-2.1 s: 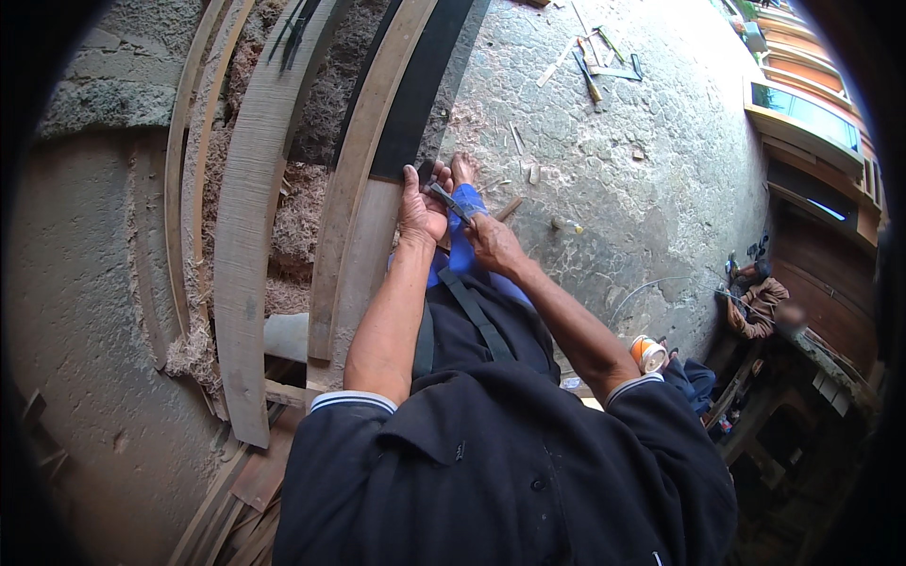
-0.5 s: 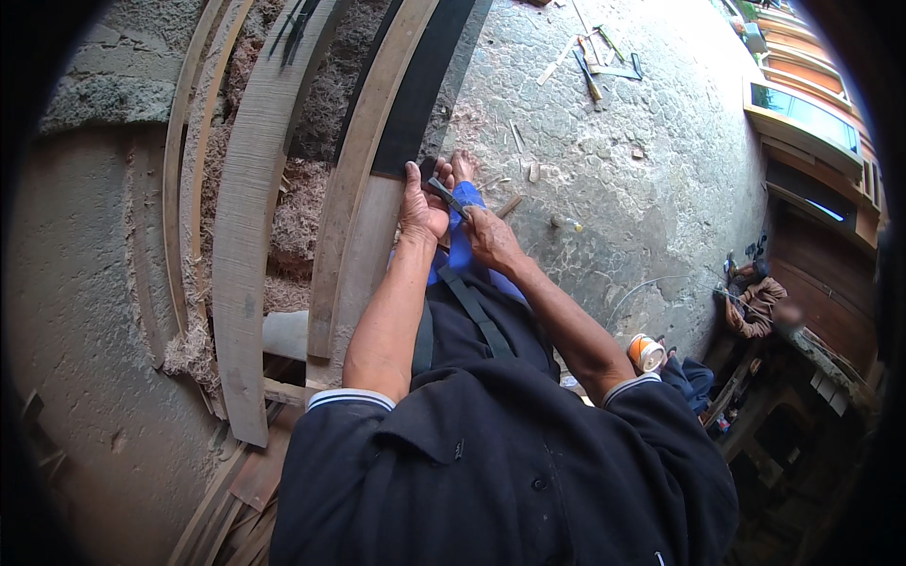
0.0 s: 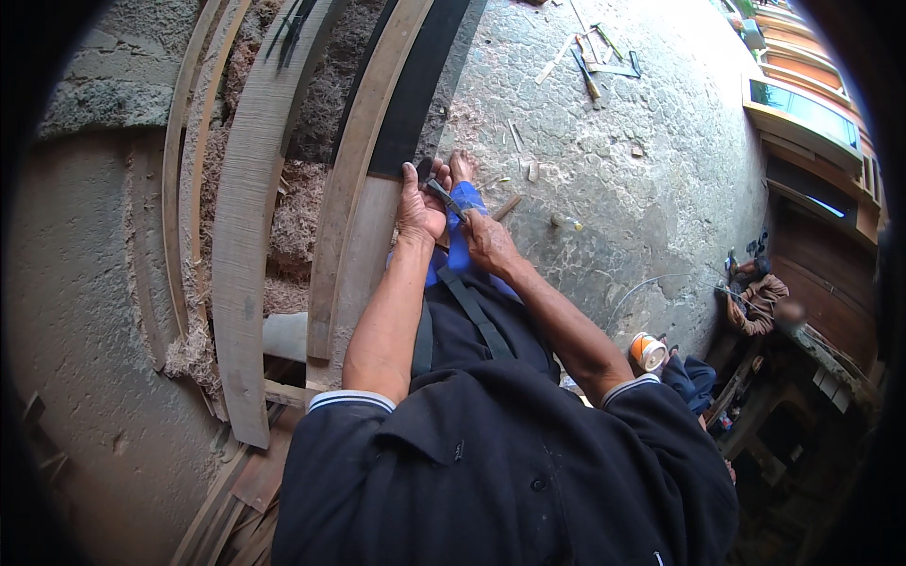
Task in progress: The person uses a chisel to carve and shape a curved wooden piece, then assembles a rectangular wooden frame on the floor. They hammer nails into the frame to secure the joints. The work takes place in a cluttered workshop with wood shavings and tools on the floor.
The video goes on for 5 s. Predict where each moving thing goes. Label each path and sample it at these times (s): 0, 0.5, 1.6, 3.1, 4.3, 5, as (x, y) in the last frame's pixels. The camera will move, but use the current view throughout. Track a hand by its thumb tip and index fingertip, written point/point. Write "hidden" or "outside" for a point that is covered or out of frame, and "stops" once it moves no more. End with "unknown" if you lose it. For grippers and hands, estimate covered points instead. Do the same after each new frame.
right hand: (464, 226)/(467, 221) (456, 228)/(462, 221) (453, 235)/(455, 227) (448, 238)/(451, 229) (463, 227)/(462, 213) (465, 220)/(464, 208)

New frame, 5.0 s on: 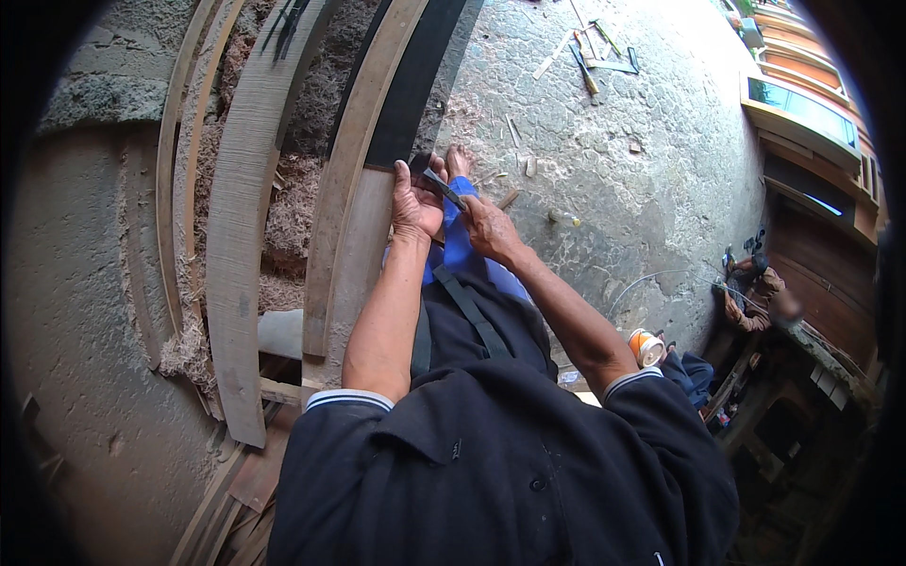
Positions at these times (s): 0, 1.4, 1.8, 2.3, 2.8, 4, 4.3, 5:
red-handled pliers: (454, 198) (455, 197) (455, 195) (482, 203) (479, 206) (246, 127) (251, 138) (253, 145)
left hand: (394, 162)/(424, 157) (394, 162)/(425, 157) (400, 163)/(432, 163) (411, 185)/(439, 185) (169, 253)/(140, 263) (250, 164)/(272, 141) (254, 160)/(270, 141) (266, 148)/(279, 140)
right hand: (464, 213)/(462, 201) (467, 217)/(467, 205) (468, 213)/(469, 204) (490, 226)/(495, 217) (496, 232)/(499, 227) (222, 120)/(232, 129) (226, 139)/(233, 145) (231, 152)/(235, 151)

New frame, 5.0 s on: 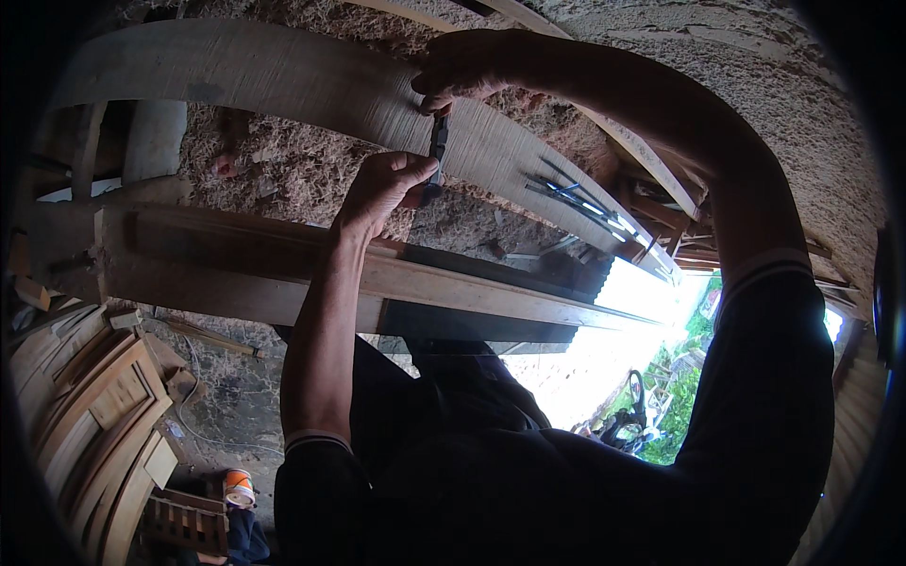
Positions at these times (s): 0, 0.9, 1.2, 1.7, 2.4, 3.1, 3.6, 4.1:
red-handled pliers: (440, 133) (433, 130) (434, 128) (433, 128) (434, 130) (444, 108) (558, 185) (396, 215)
left hand: (434, 160)/(436, 173) (434, 163)/(434, 169) (434, 164)/(433, 168) (432, 164)/(433, 169) (434, 164)/(436, 170) (389, 129)/(401, 139) (342, 187)/(327, 147) (334, 122)/(337, 115)
right hand: (444, 102)/(440, 105) (427, 95)/(427, 94) (432, 96)/(433, 95) (430, 100)/(432, 97) (437, 101)/(434, 98) (472, 100)/(474, 93) (539, 204)/(521, 204) (358, 216)/(341, 216)

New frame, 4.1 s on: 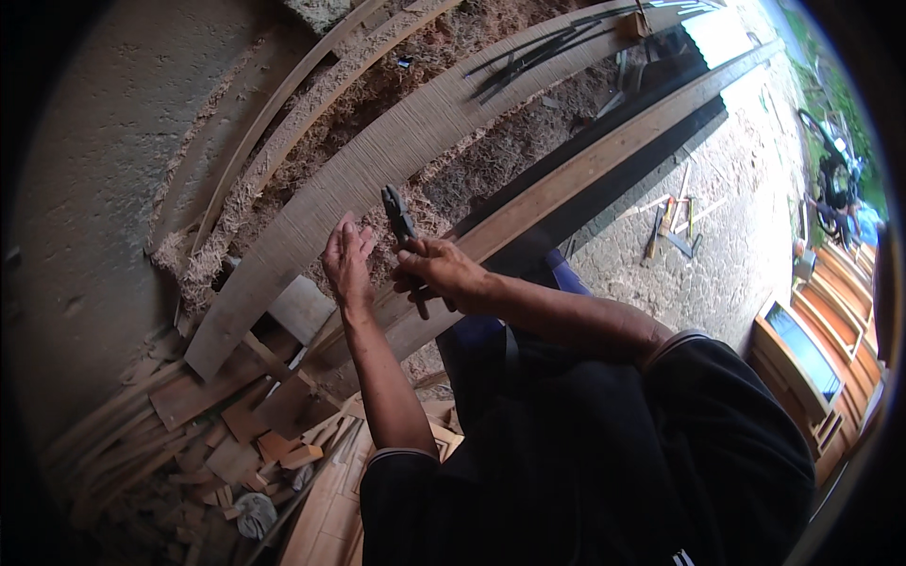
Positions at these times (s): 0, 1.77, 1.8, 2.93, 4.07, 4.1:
red-handled pliers: (406, 238) (301, 238) (301, 238) (301, 238) hidden hidden
left hand: (343, 226)/(345, 215) (293, 333)/(279, 316) (298, 328)/(286, 310) (799, 536)/(803, 539) (645, 236)/(643, 230) (648, 244)/(647, 237)
right hand: (400, 253)/(397, 260) (380, 384)/(362, 364) (388, 379)/(372, 359) (637, 324)/(635, 309) (557, 330)/(552, 323) (550, 327)/(545, 321)

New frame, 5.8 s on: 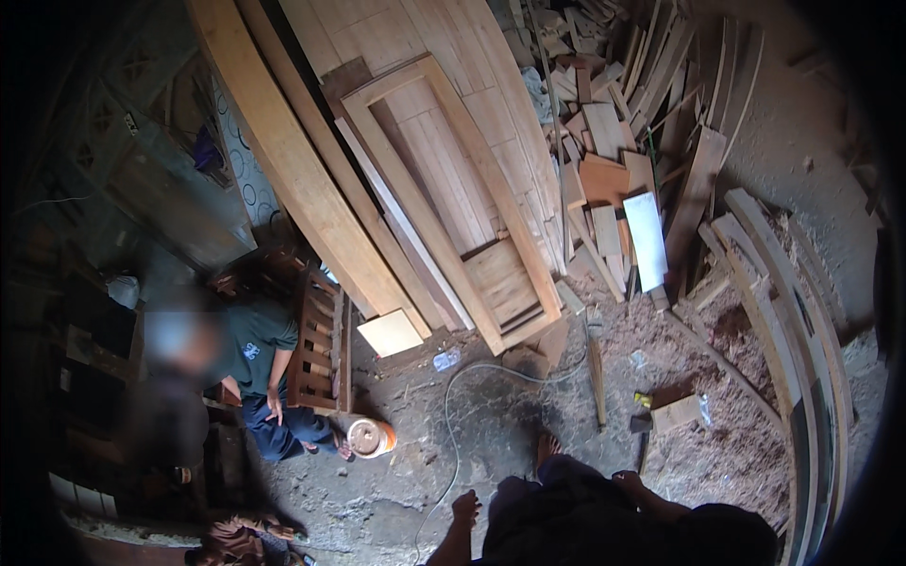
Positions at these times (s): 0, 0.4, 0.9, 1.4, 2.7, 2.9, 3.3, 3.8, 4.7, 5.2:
rectangular pale wooden frame: (453, 205) (453, 205) (453, 205) (456, 192) (561, 156) (611, 170) (678, 213) (698, 257) (730, 374) (701, 458)
left hand: (476, 488)/(475, 491) (427, 352)/(431, 356) (395, 203)/(390, 206) (399, 174)/(386, 181) (540, 177)/(521, 133) (604, 219)/(583, 156) (648, 286)/(654, 223) (645, 195)/(631, 173) (634, 311)/(639, 297) (618, 380)/(633, 367)
right hand: (612, 480)/(611, 484) (606, 476)/(611, 475) (586, 456)/(587, 459) (584, 450)/(586, 455) (556, 205)/(570, 192) (566, 129)/(604, 107) (705, 203)/(730, 188) (772, 329)/(793, 306) (721, 550)/(722, 522) outside

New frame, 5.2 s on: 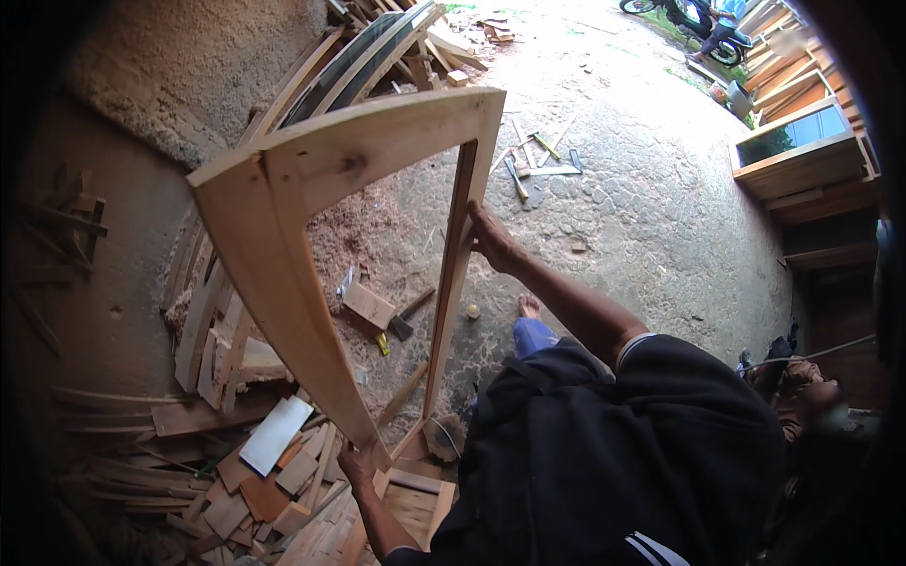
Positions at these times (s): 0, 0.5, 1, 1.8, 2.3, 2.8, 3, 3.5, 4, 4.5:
rectangular pale wooden frame: (371, 269) (431, 178) (423, 155) (429, 173) (433, 176) (433, 175) (432, 173) (415, 239) (409, 263) (409, 263)
left hand: (375, 440)/(357, 432) (358, 358)/(333, 355) (349, 223)/(325, 225) (370, 180)/(362, 193) (380, 190)/(379, 201) (379, 195)/(378, 207) (381, 190)/(379, 200) (429, 208)/(420, 206) (463, 271)/(462, 274) (455, 267)/(457, 269)
right hand: (474, 202)/(461, 205) (486, 124)/(476, 140) (486, 129)/(481, 151) (481, 146)/(493, 167) (479, 145)/(493, 158) (472, 145)/(480, 152) (473, 145)/(479, 153) (476, 155)/(475, 147) (463, 181)/(473, 188) (466, 174)/(471, 176)

